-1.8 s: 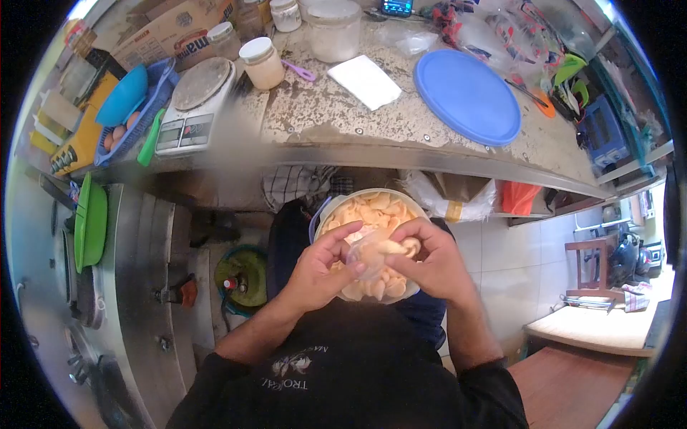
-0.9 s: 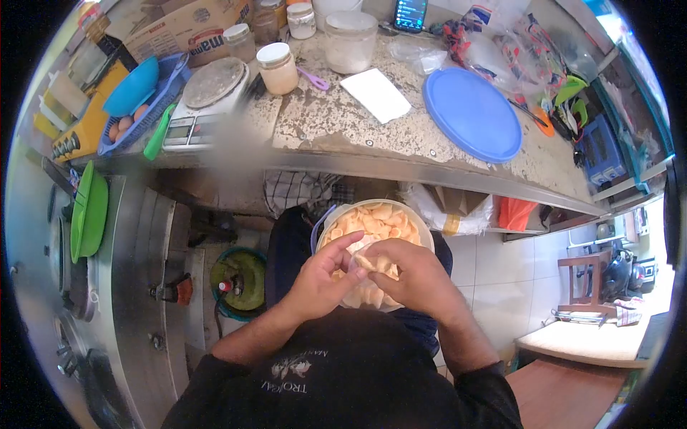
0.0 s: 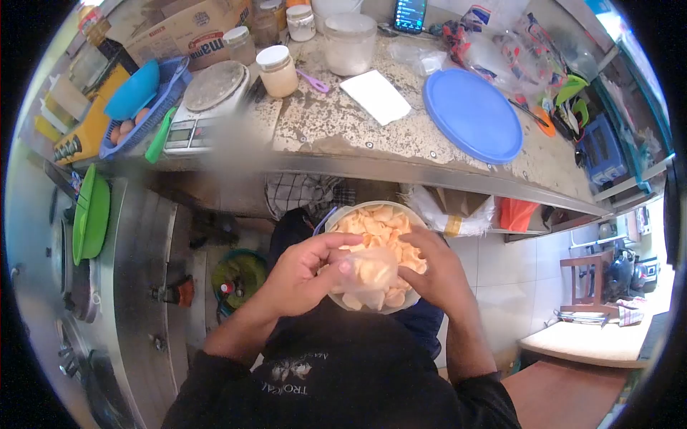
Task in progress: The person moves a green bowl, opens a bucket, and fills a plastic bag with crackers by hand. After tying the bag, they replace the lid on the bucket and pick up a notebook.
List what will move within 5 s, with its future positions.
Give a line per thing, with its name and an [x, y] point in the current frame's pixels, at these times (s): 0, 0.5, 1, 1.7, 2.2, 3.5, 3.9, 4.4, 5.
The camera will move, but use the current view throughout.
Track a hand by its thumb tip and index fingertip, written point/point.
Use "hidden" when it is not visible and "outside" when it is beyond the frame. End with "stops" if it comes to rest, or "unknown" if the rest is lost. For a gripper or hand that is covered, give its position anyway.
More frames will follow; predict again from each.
small clear plastic bag: [370, 270] [378, 251] [359, 247] [388, 244] [373, 244] [367, 253] [379, 255] [373, 261] [333, 257]
pale orange cracker: hidden hidden hidden [439, 248] [384, 239] hidden hidden hidden hidden
pale orange cracker: hidden hidden hidden hidden hidden [396, 257] [411, 252] hidden hidden
left hand: [345, 258]/[355, 236] [360, 239]/[357, 228] [342, 223]/[338, 221] [375, 238]/[376, 216] [362, 241]/[366, 217] [353, 240]/[349, 241] [366, 242]/[362, 240] [367, 250]/[365, 247] [320, 240]/[313, 237]
right hand: [399, 264]/[404, 240] [410, 257]/[404, 245] [404, 270]/[405, 260] [450, 246]/[442, 238] [394, 242]/[389, 235] [396, 256]/[399, 245] [415, 250]/[417, 228] [380, 257]/[384, 246] [389, 261]/[390, 246]

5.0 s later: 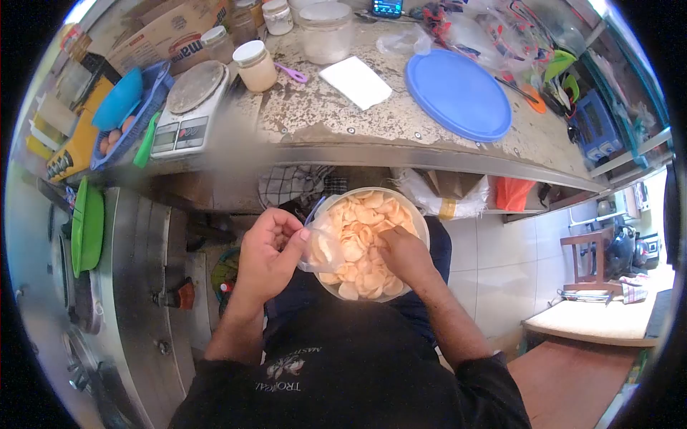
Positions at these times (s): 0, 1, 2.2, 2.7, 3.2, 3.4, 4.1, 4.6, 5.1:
small clear plastic bag: [321, 247] [318, 248] [366, 244] [370, 235] [367, 237] [366, 239] [349, 252] [356, 248] [400, 214]
handful of pale orange crackers: hidden hidden hidden [411, 239] [390, 231] [381, 235] [393, 246] hidden hidden
left hand: [306, 230]/[299, 228] [300, 235]/[294, 221] [349, 232]/[340, 212] [363, 243]/[355, 212] [362, 252]/[354, 217] [361, 252]/[355, 218] [334, 239]/[332, 227] [356, 221]/[362, 210] [402, 217]/[407, 180]
right hand: [382, 248]/[382, 233] [435, 359]/[443, 367] [383, 260]/[383, 240] [420, 243]/[410, 224] [391, 243]/[391, 212] [380, 249]/[379, 224] [392, 255]/[395, 230] [377, 256]/[371, 241] [400, 154]/[403, 147]

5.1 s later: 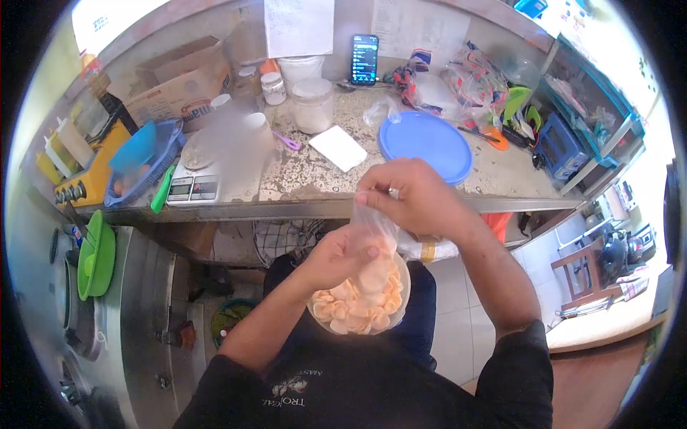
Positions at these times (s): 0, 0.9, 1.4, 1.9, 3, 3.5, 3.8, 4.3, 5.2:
small clear plastic bag: [372, 247] [343, 277] [347, 314] [350, 328] [329, 292] [325, 300] [331, 301] [338, 292] [356, 269]
left hand: [376, 250]/[380, 224] [334, 250]/[349, 251] [342, 298]/[349, 307] [354, 363]/[353, 354] [309, 301]/[310, 299] [304, 302]/[301, 303] [312, 298]/[311, 298] [318, 281]/[320, 273] [337, 267]/[341, 249]
right hand: [365, 201]/[368, 196] [345, 254]/[339, 245] [351, 303]/[346, 295] [373, 302]/[367, 286] [355, 271]/[353, 264] [356, 267]/[357, 262] [411, 335]/[416, 326] [358, 288]/[354, 265] [404, 263]/[406, 254]

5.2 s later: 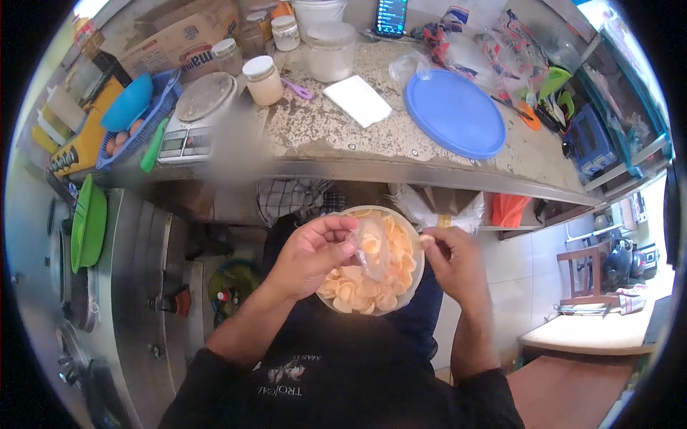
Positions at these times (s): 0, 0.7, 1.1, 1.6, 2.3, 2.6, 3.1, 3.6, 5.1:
small clear plastic bag: [370, 247] [353, 228] [383, 205] [353, 243] [341, 197] [343, 208] [380, 211] [380, 260] [377, 284]
pale orange cracker: [426, 239] [405, 235] hidden hidden hidden hidden hidden hidden hidden
left hand: [349, 243]/[354, 221] [347, 211]/[350, 171] [378, 191]/[394, 197] [374, 215]/[376, 227] [374, 233]/[382, 205] [356, 248]/[404, 242] [388, 250]/[387, 257] [385, 257]/[381, 253] [381, 261]/[386, 251]
right hand: [425, 243]/[428, 231] [379, 244]/[375, 225] [405, 170]/[412, 130] [386, 244]/[365, 190] [367, 235]/[364, 226] [366, 269]/[357, 273] [397, 275]/[395, 265] [390, 267]/[399, 260] [390, 263]/[391, 254]

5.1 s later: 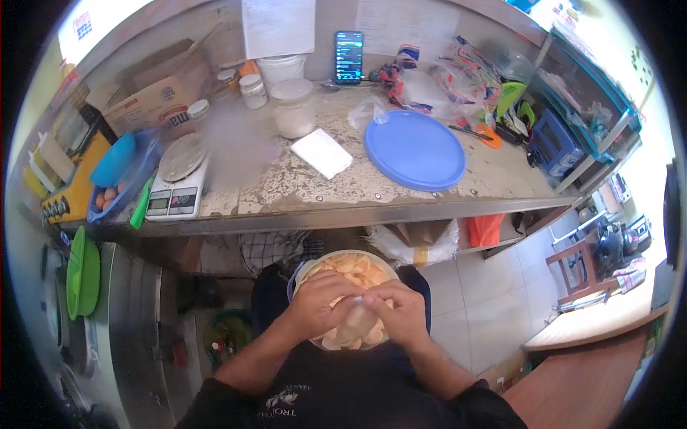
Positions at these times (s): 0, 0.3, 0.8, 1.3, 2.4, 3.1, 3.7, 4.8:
small clear plastic bag: [356, 320] [365, 315] [366, 315] [365, 331] [483, 143] stops
small clear plastic bag: [368, 113] [368, 113] [368, 113] [368, 113] [368, 113] [338, 122] [349, 220] [364, 313]
left hand: [355, 298]/[359, 289] [355, 308]/[354, 299] [360, 303]/[361, 293] [367, 310]/[365, 303] outside/[397, 390] [325, 282]/[321, 252] [340, 248]/[305, 204] [329, 318]/[329, 317]
right hand: [365, 299]/[365, 291] [362, 315]/[363, 301] [370, 302]/[367, 293] [373, 304]/[372, 297] [374, 103]/[385, 95] [350, 106]/[346, 93] [378, 237]/[389, 235] [399, 306]/[401, 278]

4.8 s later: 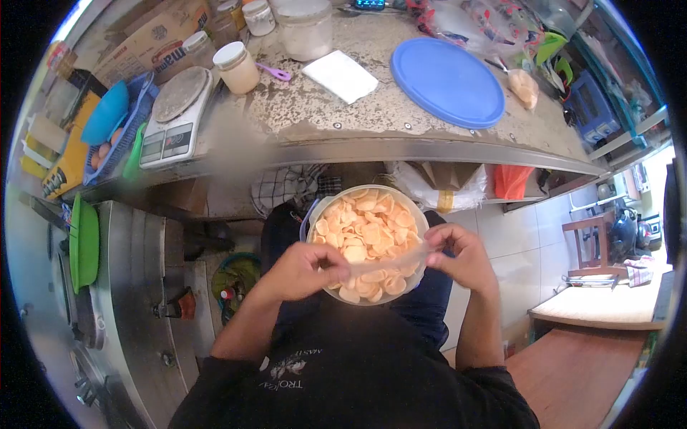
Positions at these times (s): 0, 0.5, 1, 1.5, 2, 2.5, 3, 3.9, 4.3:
small clear plastic bag: [384, 264] [371, 297] [357, 269] [356, 268] [351, 272] [316, 236] [320, 240] [328, 214] [330, 215]
left hand: [345, 271]/[345, 269] [345, 294]/[343, 288] [349, 293]/[353, 281] [338, 297]/[325, 286] [322, 294]/[315, 286] [285, 236]/[275, 233] [300, 238]/[285, 234] [309, 208]/[295, 201] [308, 211]/[295, 203]
right hand: [426, 260]/[428, 226] [384, 304]/[383, 299] [360, 307]/[363, 297] [343, 306]/[340, 293] [332, 300]/[337, 292] [393, 253]/[403, 247] [402, 257]/[401, 249] [360, 261]/[355, 249] [360, 255]/[354, 248]

